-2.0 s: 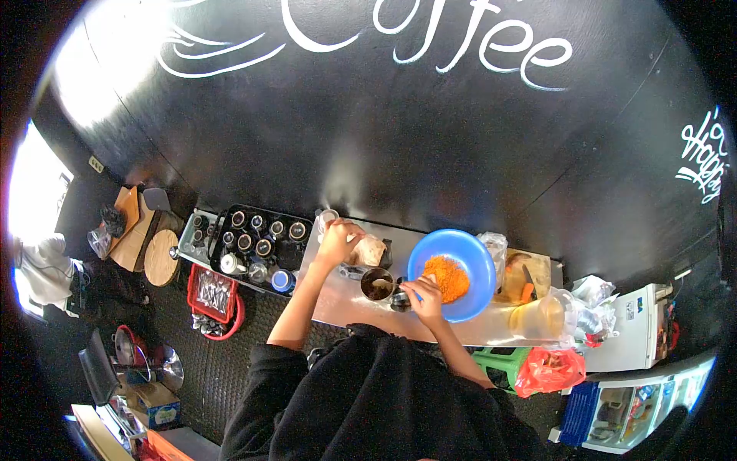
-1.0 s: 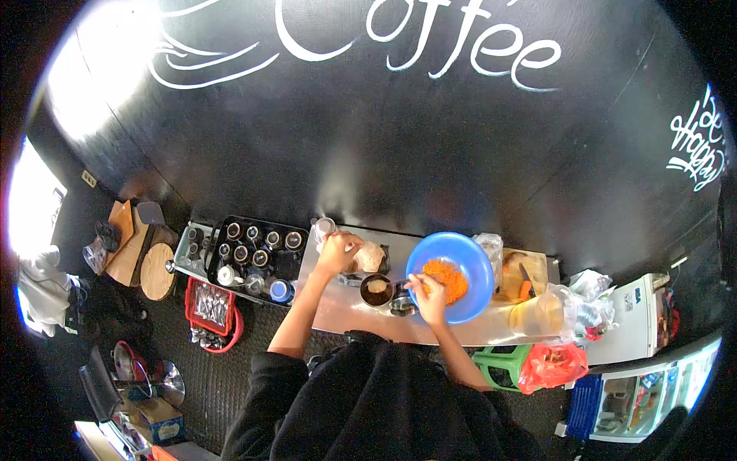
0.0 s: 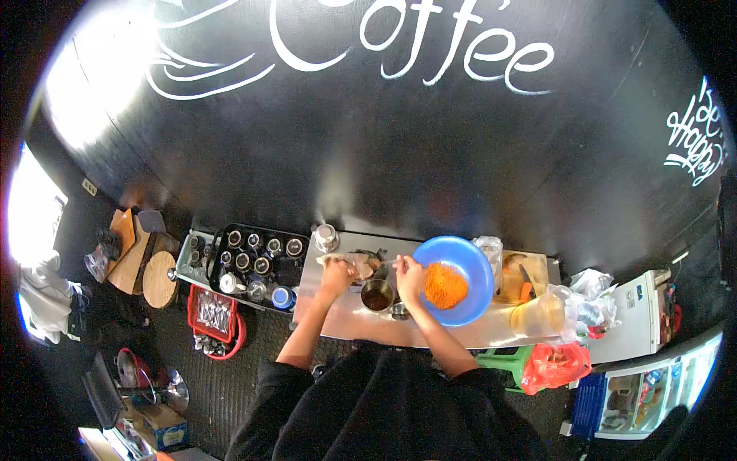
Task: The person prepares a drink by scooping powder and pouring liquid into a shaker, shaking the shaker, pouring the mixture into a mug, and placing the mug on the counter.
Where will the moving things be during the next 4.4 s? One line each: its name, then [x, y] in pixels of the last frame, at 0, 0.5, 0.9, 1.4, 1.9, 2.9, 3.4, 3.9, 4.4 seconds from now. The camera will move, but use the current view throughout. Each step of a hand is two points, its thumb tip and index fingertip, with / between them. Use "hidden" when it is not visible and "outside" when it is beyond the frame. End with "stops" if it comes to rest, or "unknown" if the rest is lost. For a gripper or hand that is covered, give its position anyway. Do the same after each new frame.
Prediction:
metal shaker cup: [377, 295] [377, 295] [377, 295] [376, 291] [384, 303] [510, 318] stops
clear plastic pitcher: [539, 315] [539, 315] [539, 315] [539, 315] [539, 315] [543, 309] [544, 309] [549, 321] [551, 325]
left hand: [354, 274]/[355, 274] [365, 276]/[372, 269] [360, 275]/[371, 267] [387, 307]/[388, 268] [410, 316]/[391, 290] [524, 332]/[520, 300] [535, 324]/[519, 300] stops
right hand: [399, 256]/[398, 265] [390, 265]/[400, 266] [421, 270]/[422, 267] [473, 306]/[470, 305] [528, 335]/[524, 334] [570, 326]/[565, 332] [575, 317]/[576, 333] [580, 319]/[583, 334] [581, 319]/[581, 331]

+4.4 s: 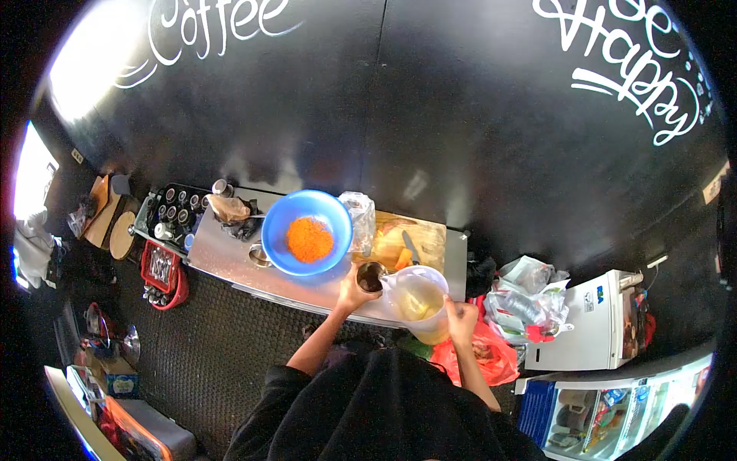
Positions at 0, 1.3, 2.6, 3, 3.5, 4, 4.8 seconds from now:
metal shaker cup: [371, 277] [371, 278] [370, 278] [370, 278] [370, 275] [370, 275] [222, 291]
clear plastic pitcher: [419, 300] [415, 304] [415, 304] [412, 303] [415, 284] [419, 281] [411, 285]
left hand: [381, 291]/[368, 264] [379, 292]/[365, 264] [383, 293]/[365, 263] [382, 293]/[365, 264] [382, 291]/[365, 262] [382, 288]/[363, 261] [238, 308]/[224, 276]
right hand: [446, 296]/[451, 313] [438, 295]/[448, 317] [433, 294]/[445, 312] [434, 291]/[447, 311] [452, 285]/[450, 303] [454, 280]/[451, 291] [264, 251]/[265, 243]

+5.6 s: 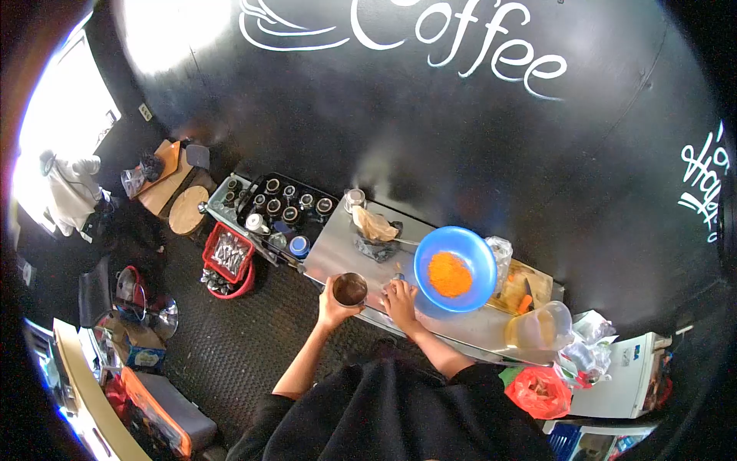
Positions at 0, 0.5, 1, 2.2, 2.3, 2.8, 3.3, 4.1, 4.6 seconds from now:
metal shaker cup: [349, 289] [351, 266] [349, 221] [388, 245] [389, 251] [388, 249] [391, 258] [411, 261] [401, 244]
domed metal shaker lid: [395, 289] [391, 291] [381, 205] [404, 209] [402, 210] [403, 201] [423, 213] [427, 221] [418, 222]
left hand: [364, 305]/[345, 278] [365, 280]/[346, 255] [363, 243]/[354, 205] [404, 251]/[398, 215] [403, 257]/[402, 218] [407, 250]/[401, 210] [402, 260]/[419, 229] [428, 260]/[416, 216] [417, 245]/[394, 206]
right hand: [383, 299]/[385, 289] [379, 293]/[396, 272] [368, 220]/[395, 192] [392, 236]/[412, 194] [401, 236]/[417, 192] [394, 233]/[417, 182] [411, 244]/[423, 180] [405, 250]/[447, 204] [385, 244]/[426, 212]

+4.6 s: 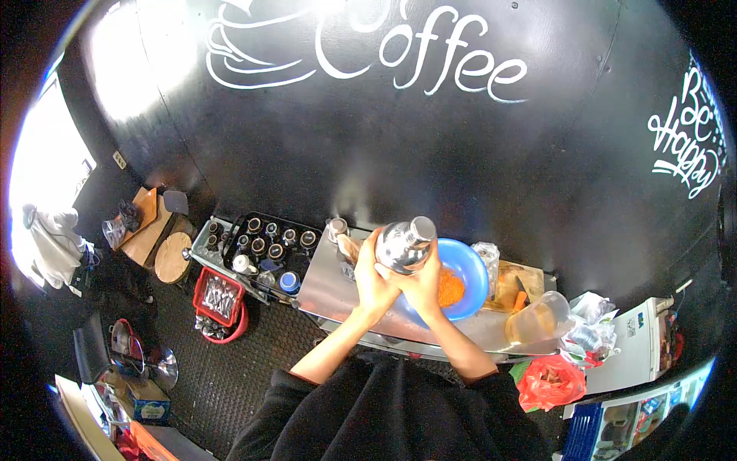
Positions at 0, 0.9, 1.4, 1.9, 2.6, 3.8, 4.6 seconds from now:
metal shaker cup: [394, 265] [382, 250] [395, 270] [392, 254] [419, 252] [370, 259] [402, 239]
domed metal shaker lid: [407, 242] [391, 221] [405, 217] [401, 222] [380, 215] [351, 236] [366, 217]
left hand: [409, 264]/[381, 230] [398, 244]/[355, 225] [417, 269]/[378, 192] [412, 251]/[366, 214] [357, 222]/[371, 210] [349, 215]/[344, 237] [350, 182]/[357, 201]
right hand: [379, 268]/[412, 231] [368, 243]/[402, 205] [399, 254]/[402, 196] [378, 249]/[408, 210] [420, 269]/[448, 239] [361, 277]/[364, 269] [436, 244]/[432, 237]

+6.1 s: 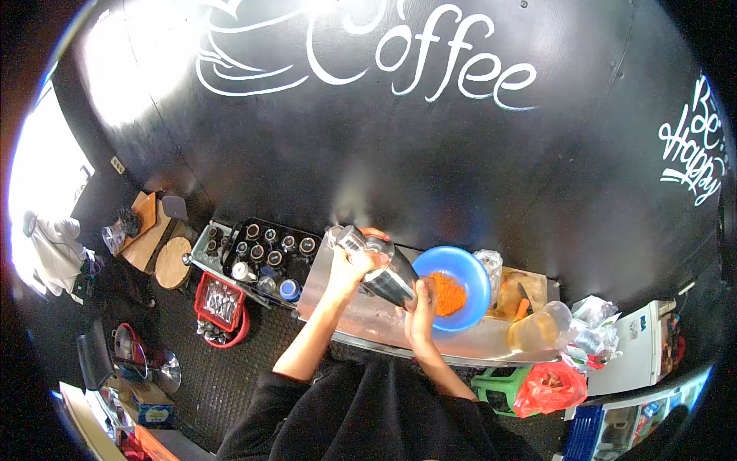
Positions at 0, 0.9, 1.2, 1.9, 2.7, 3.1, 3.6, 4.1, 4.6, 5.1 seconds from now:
metal shaker cup: [393, 278] [407, 269] [387, 249] [385, 249] [378, 252] [377, 266] [383, 226] [371, 274] [373, 242] [368, 284]
domed metal shaker lid: [358, 245] [371, 252] [362, 227] [368, 272] [362, 254] [357, 257] [358, 229] [360, 250] [358, 232] [363, 260]
left hand: [387, 261]/[380, 236] [402, 278]/[398, 241] [389, 243]/[384, 224] [392, 263]/[387, 244] [381, 252]/[375, 233] [378, 257]/[372, 239] [385, 228]/[382, 203] [374, 259]/[373, 246] [378, 238]/[374, 214] [377, 269]/[373, 255]
right hand: [418, 282]/[415, 279] [443, 254]/[428, 246] [407, 242]/[388, 247] [400, 218]/[381, 222] [387, 232]/[370, 234] [387, 248]/[370, 253] [398, 211]/[375, 213] [381, 257]/[363, 262] [384, 233]/[361, 237] [375, 277]/[360, 282]

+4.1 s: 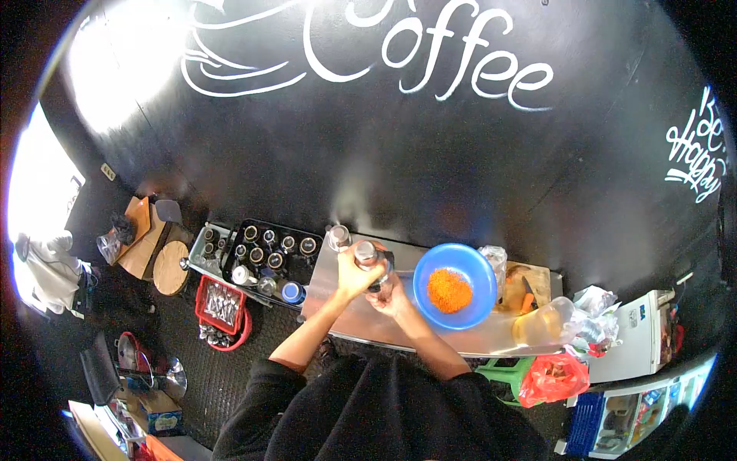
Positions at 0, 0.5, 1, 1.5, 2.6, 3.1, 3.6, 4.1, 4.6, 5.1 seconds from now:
metal shaker cup: [380, 280] [384, 251] [376, 289] [386, 281] [378, 304] [394, 286] [384, 302] [381, 293] [389, 301] [398, 304]
domed metal shaker lid: [367, 256] [367, 241] [370, 264] [377, 283] [363, 286] [379, 293] [364, 289] [368, 270] [380, 280] [390, 288]
left hand: [383, 266]/[381, 252] [394, 254]/[387, 227] [386, 275]/[381, 260] [393, 285]/[388, 264] [380, 292]/[374, 282] [402, 293]/[399, 273] [386, 290]/[381, 283] [384, 274]/[378, 269] [390, 280]/[384, 274] [404, 292]/[395, 276]
right hand: [388, 260]/[369, 266] [391, 237]/[368, 242] [382, 279]/[367, 286] [390, 272]/[371, 280] [394, 274]/[374, 276] [401, 257]/[382, 260] [408, 287]/[389, 291] [387, 292]/[374, 296] [385, 315]/[390, 293] [391, 315]/[400, 290]

